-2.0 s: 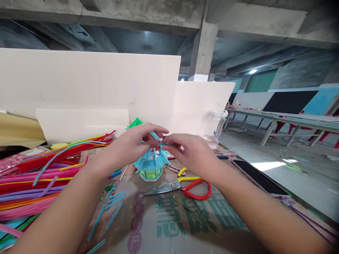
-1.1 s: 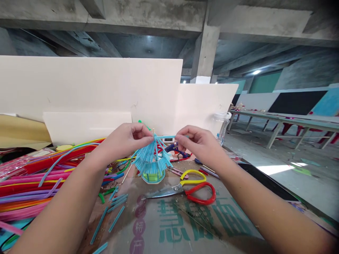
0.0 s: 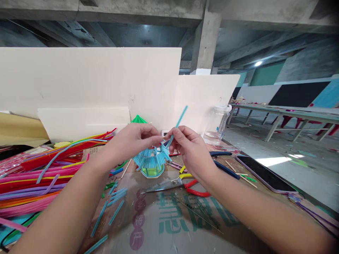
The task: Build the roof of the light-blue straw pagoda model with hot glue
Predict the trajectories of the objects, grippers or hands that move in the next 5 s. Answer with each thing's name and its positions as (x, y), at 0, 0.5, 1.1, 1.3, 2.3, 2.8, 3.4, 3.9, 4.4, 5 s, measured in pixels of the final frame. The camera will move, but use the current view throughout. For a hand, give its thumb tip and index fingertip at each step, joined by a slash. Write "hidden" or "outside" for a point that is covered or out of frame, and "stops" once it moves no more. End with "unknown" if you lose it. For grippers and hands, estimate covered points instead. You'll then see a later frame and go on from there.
light-blue straw pagoda model: (151, 159) (149, 151) (145, 152) stops
long light-blue straw: (177, 126) (156, 152) (153, 154) stops
left hand: (162, 137)/(159, 142) (152, 129)/(152, 127) (148, 129)/(146, 132) stops
right hand: (172, 130)/(169, 136) (156, 156)/(164, 167) (156, 162)/(165, 170) (156, 162)/(164, 170) (152, 160)/(152, 169) (152, 163)/(155, 170) (151, 162)/(154, 170) (152, 160)/(155, 168) (150, 163)/(151, 171) (152, 164)/(158, 174)

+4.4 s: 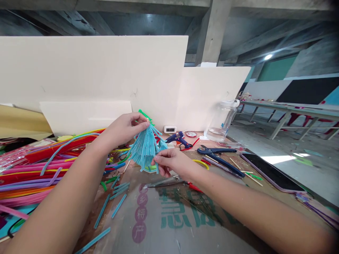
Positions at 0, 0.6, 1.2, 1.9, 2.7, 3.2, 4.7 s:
light-blue straw pagoda model: (147, 147) (149, 148) (152, 147) (152, 148) (155, 149) (155, 149) (159, 151)
red and yellow handled scissors: (177, 180) (177, 180) (177, 180) (177, 180) (193, 174) (201, 171) (194, 164)
left hand: (151, 124)/(148, 127) (152, 125)/(150, 128) (153, 124)/(152, 125) (154, 127)/(154, 122) (156, 128)/(158, 122) (156, 129)/(158, 123) (164, 132)/(167, 124)
right hand: (153, 158)/(154, 167) (155, 160)/(161, 169) (170, 144)/(169, 146) (166, 156)/(164, 159) unknown

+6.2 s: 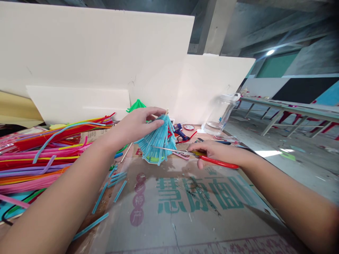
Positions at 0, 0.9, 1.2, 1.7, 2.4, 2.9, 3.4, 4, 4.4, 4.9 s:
red and yellow handled scissors: (193, 155) (193, 154) (193, 154) (189, 161) (182, 172) (187, 171) stops
left hand: (164, 121)/(167, 113) (164, 121)/(167, 114) (163, 121)/(166, 113) (158, 117)/(159, 111) (165, 127)/(161, 115) (163, 127)/(162, 113) (163, 127)/(165, 116) (161, 126)/(164, 118) (161, 126)/(163, 114) (163, 126)/(165, 118)

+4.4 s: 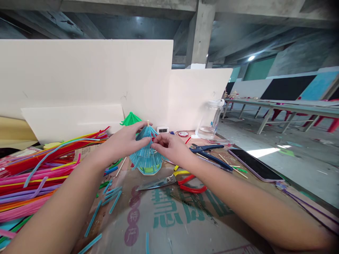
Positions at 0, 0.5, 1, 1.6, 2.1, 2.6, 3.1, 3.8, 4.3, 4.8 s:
left hand: (150, 138)/(152, 126) (152, 138)/(153, 129) (152, 138)/(154, 129) (134, 116)/(134, 115) (130, 121)/(131, 123) (133, 122)/(133, 120) (150, 137)/(148, 129) (151, 138)/(148, 132) (140, 125)/(140, 117) (142, 123)/(141, 130)
right hand: (152, 145)/(154, 147) (154, 142)/(153, 145) (153, 143)/(153, 146) (157, 135)/(158, 139) (162, 129)/(163, 133) (158, 136)/(158, 139) (155, 143)/(154, 146) (151, 149)/(152, 151) (158, 201)/(149, 201) (146, 170)/(147, 173)

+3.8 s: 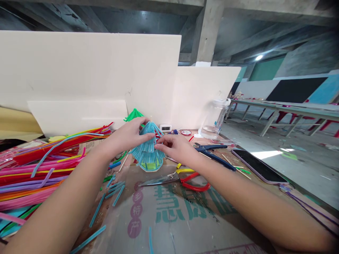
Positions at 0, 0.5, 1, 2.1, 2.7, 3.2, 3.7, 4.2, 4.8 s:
short light-blue straw piece: (150, 239) (150, 239) hidden (284, 112) (229, 115) (161, 131) (149, 117) (156, 150) (157, 147)
left hand: (155, 134)/(152, 129) (146, 121)/(145, 114) (149, 119)/(147, 126) outside/(291, 93) (277, 70)/(230, 95) (164, 114)/(162, 123) (137, 99)/(138, 106) (149, 130)/(147, 119) (155, 136)/(148, 131)
right hand: (155, 146)/(156, 148) (162, 197)/(153, 196) (152, 166)/(152, 169) unknown

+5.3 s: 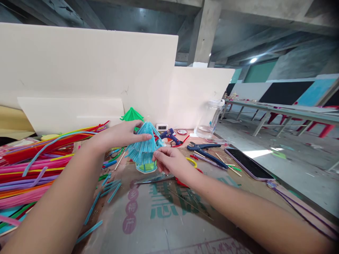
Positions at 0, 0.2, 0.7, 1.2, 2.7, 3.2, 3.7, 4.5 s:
dark blue hot glue gun: (169, 135) (169, 135) (169, 135) (169, 135) (169, 135) (183, 120) (188, 124) (173, 132)
left hand: (153, 136)/(145, 132) (156, 137)/(144, 134) (157, 138)/(146, 134) (151, 127)/(145, 119) (149, 127)/(142, 124) (152, 135)/(145, 131) stops
right hand: (154, 153)/(154, 161) (154, 152)/(154, 161) (154, 149)/(154, 158) (154, 150)/(156, 155) (168, 139)/(170, 137) (178, 128)/(176, 130) (181, 133)/(183, 132) (172, 138)/(170, 132)

